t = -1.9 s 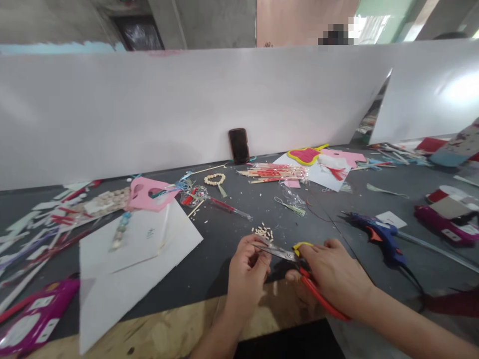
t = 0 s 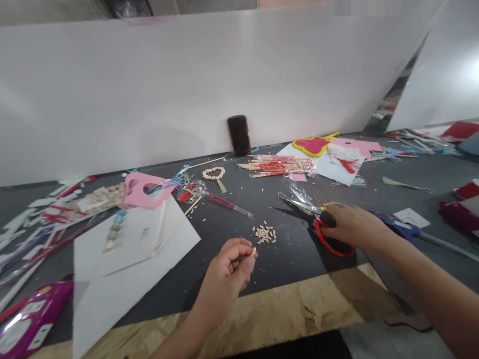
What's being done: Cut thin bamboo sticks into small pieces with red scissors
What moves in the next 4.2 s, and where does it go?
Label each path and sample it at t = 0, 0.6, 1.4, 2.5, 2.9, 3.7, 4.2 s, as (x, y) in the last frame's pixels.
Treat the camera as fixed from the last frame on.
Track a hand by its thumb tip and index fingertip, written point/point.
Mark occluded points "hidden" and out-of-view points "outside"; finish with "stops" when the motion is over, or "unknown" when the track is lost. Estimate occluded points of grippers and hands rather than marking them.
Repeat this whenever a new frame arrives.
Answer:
red and yellow handled scissors: (320, 217) (326, 221) (333, 225) stops
thin bamboo stick: (251, 256) (255, 245) (271, 259) (249, 257) (239, 262) stops
left hand: (255, 253)/(257, 260) (251, 246)/(254, 249) (261, 254)/(268, 259) (244, 257)/(254, 256) (237, 255)/(245, 250) (199, 282)/(204, 271) (201, 284)/(207, 272)
right hand: (322, 226)/(328, 221) (334, 233)/(338, 227) (284, 261)/(276, 261) (285, 241)/(281, 244) (314, 256)/(307, 243) (323, 284)/(318, 269) (330, 287)/(325, 277)

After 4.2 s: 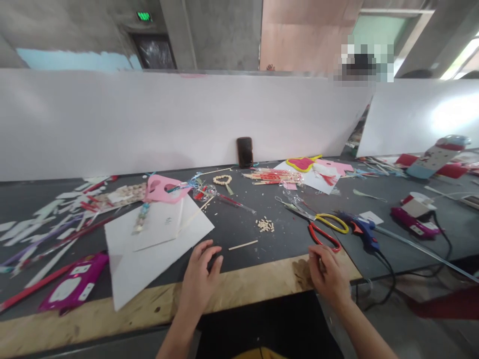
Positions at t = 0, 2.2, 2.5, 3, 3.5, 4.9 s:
red and yellow handled scissors: (314, 220) (314, 220) (314, 220) (314, 220) hidden (293, 258)
left hand: (216, 257)/(219, 250) (202, 272)/(206, 262) (204, 271)/(206, 263) (204, 274)/(209, 263) (249, 247)/(253, 238) (271, 244)/(274, 246)
right hand: (311, 255)/(307, 249) (312, 262)/(307, 254) (318, 235)/(314, 224) (314, 225)/(315, 215) unknown

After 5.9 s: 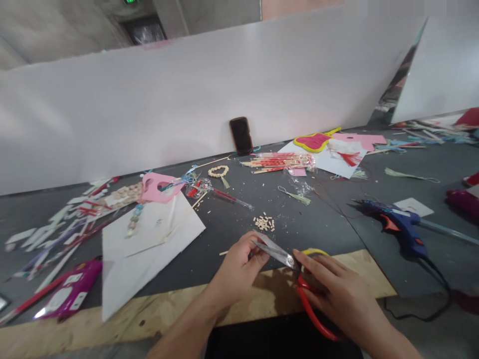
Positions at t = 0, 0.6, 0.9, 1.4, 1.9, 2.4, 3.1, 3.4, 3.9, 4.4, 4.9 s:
red and yellow handled scissors: (298, 268) (322, 253) (321, 257) (318, 257) (316, 259) (296, 274) (300, 272) (323, 256) (320, 254) (317, 254) (315, 259)
small bamboo piece: hidden hidden hidden hidden (260, 226) (254, 239) (254, 239) hidden hidden hidden hidden
left hand: (267, 249)/(273, 250) (246, 224)/(256, 225) (248, 222)/(259, 225) (260, 222)/(262, 226) (257, 226)/(258, 227) (263, 245)/(255, 232) (259, 246)/(252, 231) (250, 227)/(259, 222) (253, 220)/(262, 224) (259, 216)/(264, 219) (264, 218)/(267, 222)
right hand: (304, 276)/(294, 250) (315, 261)/(316, 237) (316, 266)/(316, 240) (315, 265)/(313, 240) (313, 266)/(311, 241) (301, 286)/(291, 258) (306, 276)/(295, 253) (314, 254)/(317, 235) (318, 262)/(315, 241) (315, 265)/(313, 241) (313, 264)/(310, 241)

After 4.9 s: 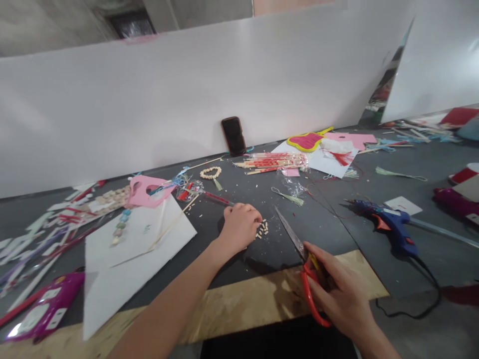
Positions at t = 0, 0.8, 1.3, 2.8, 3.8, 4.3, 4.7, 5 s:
red and yellow handled scissors: (308, 263) (309, 263) (308, 262) (290, 285) (318, 264) (313, 267) (308, 268) (307, 267)
small bamboo piece: hidden hidden hidden (252, 257) (241, 247) hidden hidden hidden
left hand: (257, 220)/(261, 224) (249, 227)/(252, 231) (252, 234)/(254, 238) (258, 252)/(259, 256) (240, 242)/(242, 247) (243, 227)/(244, 230) (246, 219)/(247, 222) (246, 219)/(249, 224)
right hand: (307, 268)/(304, 244) (308, 268)/(304, 244) (308, 268)/(304, 245) (289, 297)/(282, 262) (309, 269)/(310, 241) (307, 274)/(308, 248) (304, 274)/(303, 248) (305, 274)/(303, 248)

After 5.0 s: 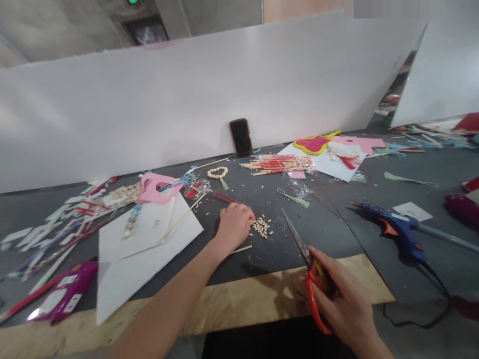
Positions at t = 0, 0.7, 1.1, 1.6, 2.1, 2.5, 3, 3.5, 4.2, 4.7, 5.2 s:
red and yellow handled scissors: (311, 267) (312, 268) (311, 269) (310, 268) (295, 286) (294, 285) (297, 284) (320, 279) (296, 287) (296, 291) (303, 292)
thin bamboo stick: (239, 249) (239, 249) (239, 249) (245, 247) (244, 264) (246, 264) (246, 266) (252, 260) (246, 265) (246, 269) (257, 270)
left hand: (251, 219)/(253, 224) (252, 217)/(257, 222) (246, 228)/(249, 232) (244, 245)/(247, 251) (258, 260)/(261, 264) (259, 262)/(262, 270) (258, 263)/(261, 271) (256, 256)/(264, 260) (256, 260)/(259, 273) (253, 267)/(256, 278) (260, 264)/(266, 276)
right hand: (309, 274)/(308, 248) (309, 275)/(307, 249) (308, 276)/(307, 250) (306, 275)/(306, 250) (296, 301)/(292, 272) (298, 295)/(293, 270) (304, 294)/(294, 270) (303, 293)/(310, 258) (293, 302)/(291, 271) (294, 305)/(291, 275) (305, 297)/(294, 275)

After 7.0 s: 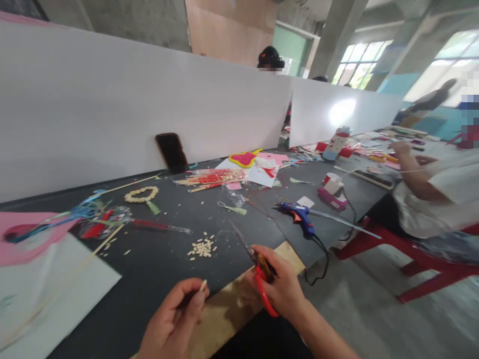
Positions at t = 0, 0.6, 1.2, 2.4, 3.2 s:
red and yellow handled scissors: (258, 264) (246, 284) stops
thin bamboo stick: (202, 287) (207, 276) (207, 283) (204, 286) (205, 287)
left hand: (207, 284)/(206, 284) (209, 273)/(213, 276) (213, 275)/(218, 278) (211, 277)/(215, 283) (213, 276)/(216, 285)
right hand: (250, 272)/(252, 248) (242, 304)/(238, 266) (237, 310)/(234, 267) (233, 302)/(232, 271) (236, 308)/(233, 265)

